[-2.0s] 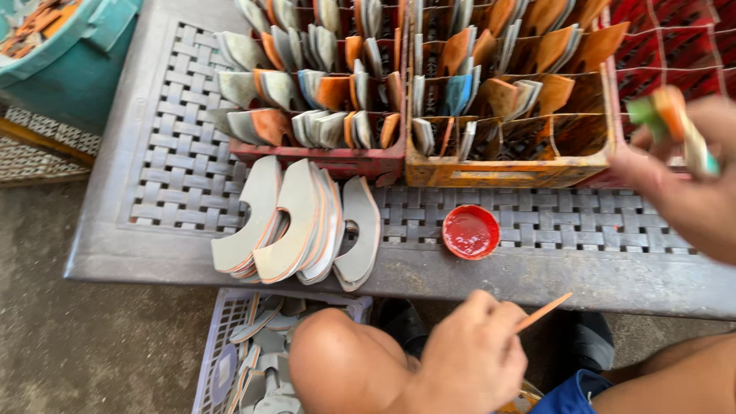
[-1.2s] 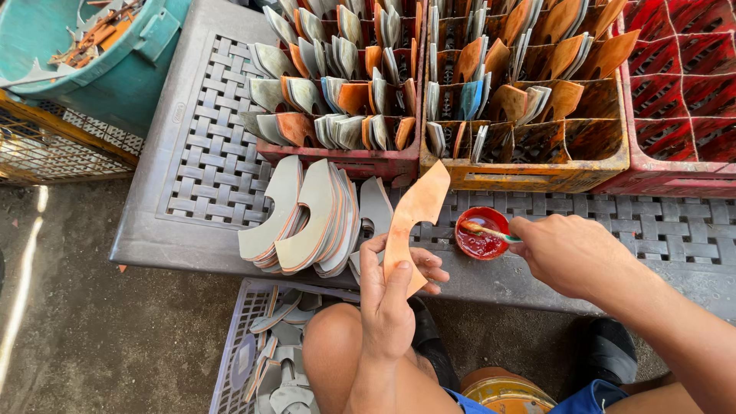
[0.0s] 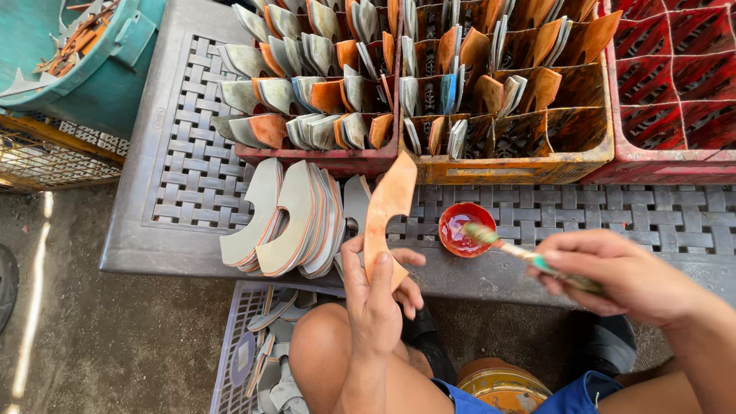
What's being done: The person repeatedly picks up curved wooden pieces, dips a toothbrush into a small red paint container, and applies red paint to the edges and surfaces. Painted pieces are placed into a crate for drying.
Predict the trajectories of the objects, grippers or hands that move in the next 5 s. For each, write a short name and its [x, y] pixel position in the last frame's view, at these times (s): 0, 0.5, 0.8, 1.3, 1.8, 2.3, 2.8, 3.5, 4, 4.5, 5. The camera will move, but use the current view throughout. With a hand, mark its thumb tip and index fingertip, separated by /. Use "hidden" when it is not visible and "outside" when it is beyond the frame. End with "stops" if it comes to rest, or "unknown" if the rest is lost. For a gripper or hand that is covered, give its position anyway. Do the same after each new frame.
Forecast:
green and white toothbrush: [523, 255] [484, 245] [515, 211] [501, 228] [515, 265] [510, 224] [474, 281] [476, 290] [529, 228] [491, 230] [500, 261]
orange curved piece: [384, 213] [461, 225] [459, 225] [463, 226] [457, 228] [466, 237] [470, 243] [466, 251] [385, 218] [367, 214] [398, 213]
left hand: [379, 253]/[381, 240] [461, 271]/[460, 258] [459, 276]/[456, 262] [458, 279]/[455, 267] [447, 276]/[443, 276] [457, 277]/[455, 273] [408, 304]/[450, 279] [408, 319]/[444, 279] [344, 272]/[379, 256] [359, 271]/[390, 251] [415, 264]/[400, 247]
right hand: [552, 256]/[546, 277] [513, 278]/[498, 244] [539, 249]/[526, 215] [534, 255]/[521, 219] [551, 297]/[519, 265] [540, 264]/[525, 234] [526, 303]/[485, 270] [523, 316]/[483, 285] [550, 255]/[541, 223] [518, 251]/[504, 231] [522, 257]/[498, 254]

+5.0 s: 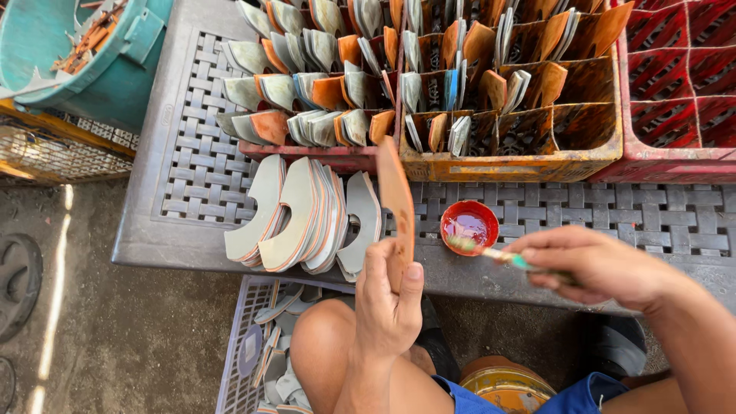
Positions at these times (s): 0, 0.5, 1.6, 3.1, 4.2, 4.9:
green and white toothbrush: [506, 258] [526, 240] [511, 253] [487, 273] [562, 185] [513, 313]
orange curved piece: [399, 209] [487, 253] [487, 256] [470, 242] [496, 255] [485, 277]
left hand: [416, 262]/[401, 244] [479, 305]/[453, 282] [477, 300]/[453, 278] [476, 294]/[423, 240] [457, 290]/[448, 282] [470, 293]/[428, 230]
right hand: [529, 255]/[504, 251] [576, 270]/[549, 238] [548, 295]/[523, 257] [539, 303]/[505, 267] [591, 223]/[581, 188] [519, 316]/[528, 298]

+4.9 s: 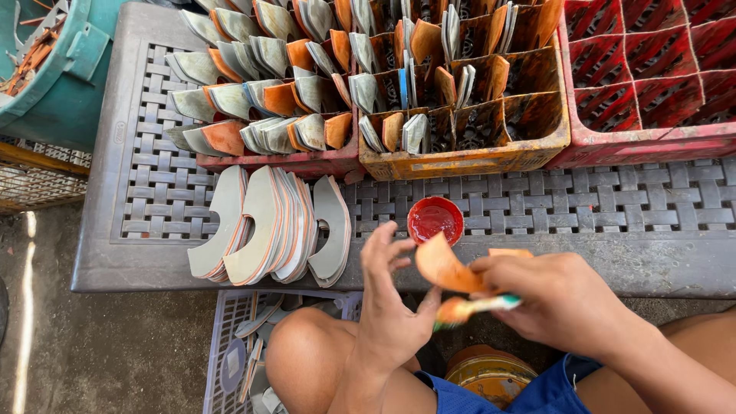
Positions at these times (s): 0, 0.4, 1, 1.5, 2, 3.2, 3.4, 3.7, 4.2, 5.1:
green and white toothbrush: [483, 305] [514, 234] [457, 231] [499, 234] [478, 235] [467, 255] [511, 207] [504, 208] [512, 227] [520, 258]
orange curved piece: [454, 271] [449, 254] [352, 246] [382, 260] [443, 292] [439, 295] [436, 290] [429, 286] [463, 257] [469, 274]
left hand: [439, 289]/[391, 231] [481, 312]/[452, 247] [384, 268]/[369, 241] [395, 287]/[400, 257] [444, 340]/[461, 300] [457, 353]/[462, 307] [456, 352]/[464, 307] [450, 338]/[456, 295] [441, 296]/[439, 262] [432, 294]/[446, 271]
right hand: [489, 307]/[496, 289] [483, 288]/[511, 225] [474, 249]/[484, 237] [520, 237]/[513, 251] [507, 259]/[498, 238] [497, 272]/[484, 248] [524, 232]/[523, 207] [518, 236]/[520, 213] [548, 254]/[537, 233] [545, 273]/[531, 255]

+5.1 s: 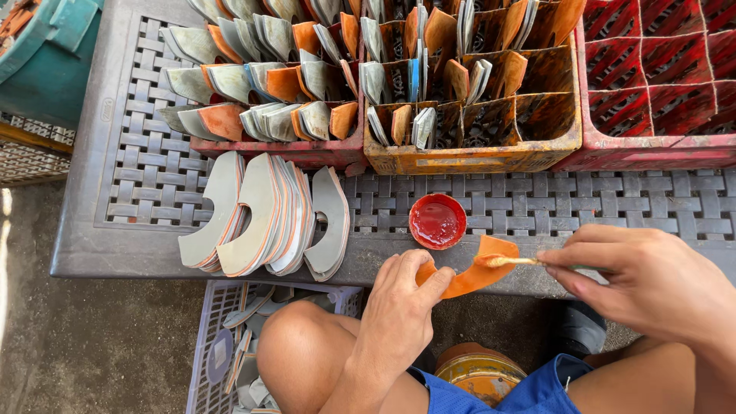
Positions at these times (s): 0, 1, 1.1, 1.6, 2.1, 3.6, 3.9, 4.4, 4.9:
green and white toothbrush: [523, 261] [508, 227] [526, 200] [514, 229] [487, 237] [502, 379] [537, 176] [458, 149] [489, 130]
orange curved piece: [469, 276] [453, 246] [456, 249] [450, 246] [449, 245] [469, 259] [491, 107] [463, 122] [468, 120]
left hand: [431, 296]/[447, 272] [421, 291]/[424, 254] [423, 290]/[426, 256] [426, 293]/[424, 255] [427, 291]/[422, 253] [410, 291]/[469, 284] [439, 288]/[466, 298] [457, 300]/[467, 305] [460, 300]/[468, 304]
right hand: [548, 278]/[534, 259] [531, 246]/[531, 233] [557, 224]/[553, 205] [543, 252]/[534, 230] [513, 259]/[504, 238] [523, 329]/[488, 296] [502, 163]/[510, 99] [484, 146]/[461, 102] [466, 147]/[484, 90]

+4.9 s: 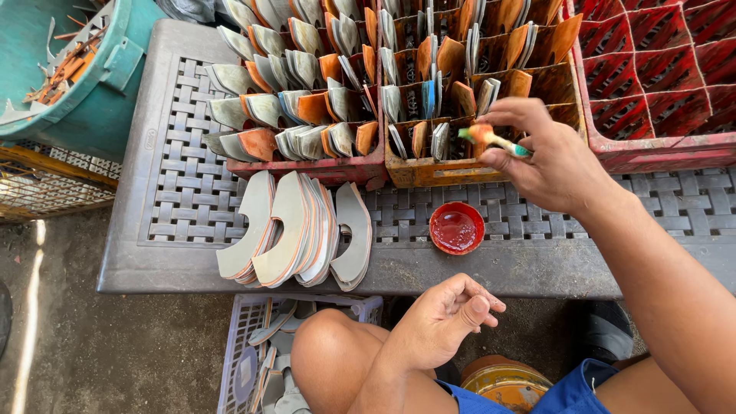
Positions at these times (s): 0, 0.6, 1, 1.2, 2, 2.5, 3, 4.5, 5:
green and white toothbrush: [501, 143] [589, 211] [588, 215] [586, 218] [591, 193] [569, 187] [562, 188] [556, 213] [473, 233]
bunch of grey-white curved pieces: [358, 232] [358, 232] [354, 220] [355, 225] [493, 295] [452, 253] [465, 259] [517, 262] [362, 245]
salmon-pink curved piece: hidden hidden hidden hidden [502, 268] [490, 254] [529, 249] [555, 219] [508, 223]
left hand: [483, 299]/[490, 306] [379, 249]/[357, 229] [368, 249]/[350, 231] [365, 249]/[347, 233] [455, 283]/[461, 273] [458, 280]/[443, 273] [447, 279]/[444, 281] [520, 305]/[497, 295] [362, 288]/[368, 266]
right hand: [481, 158]/[496, 109] [560, 222]/[567, 182] [563, 227]/[568, 189] [563, 232]/[566, 194] [552, 221]/[546, 231] [536, 232]/[540, 234] [529, 238]/[535, 240] [528, 242]/[516, 191] [508, 253]/[503, 237]

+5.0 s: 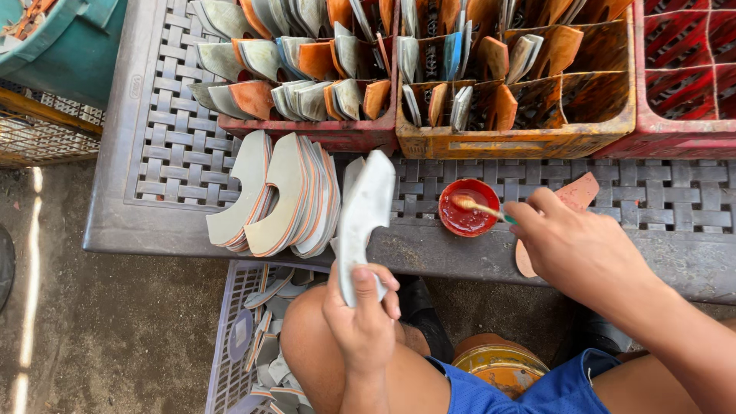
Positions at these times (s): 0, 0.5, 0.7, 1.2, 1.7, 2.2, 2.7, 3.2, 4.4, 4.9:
green and white toothbrush: [485, 210] [482, 223] [525, 186] [480, 242] [532, 211] [471, 225] [451, 248] [499, 205] [457, 245] [454, 277]
bunch of grey-white curved pieces: [359, 221] [380, 228] [380, 226] [380, 222] [383, 220] [435, 223] [431, 224] [429, 226] [440, 223] [439, 229]
left hand: [357, 268]/[365, 243] [371, 267]/[372, 259] [370, 266]/[372, 258] [374, 261]/[375, 251] [378, 257]/[380, 249] [427, 262]/[433, 255] [426, 265]/[429, 256] [417, 266]/[424, 257] [444, 292]/[432, 256] [477, 311]/[433, 258]
right hand: [524, 236]/[519, 217] [514, 239]/[516, 231] [554, 214]/[559, 196] [506, 264]/[507, 251] [576, 223]/[551, 233] [510, 266]/[486, 229] [489, 275]/[467, 245] [539, 236]/[516, 204] [504, 273]/[476, 242] [519, 294]/[477, 273]

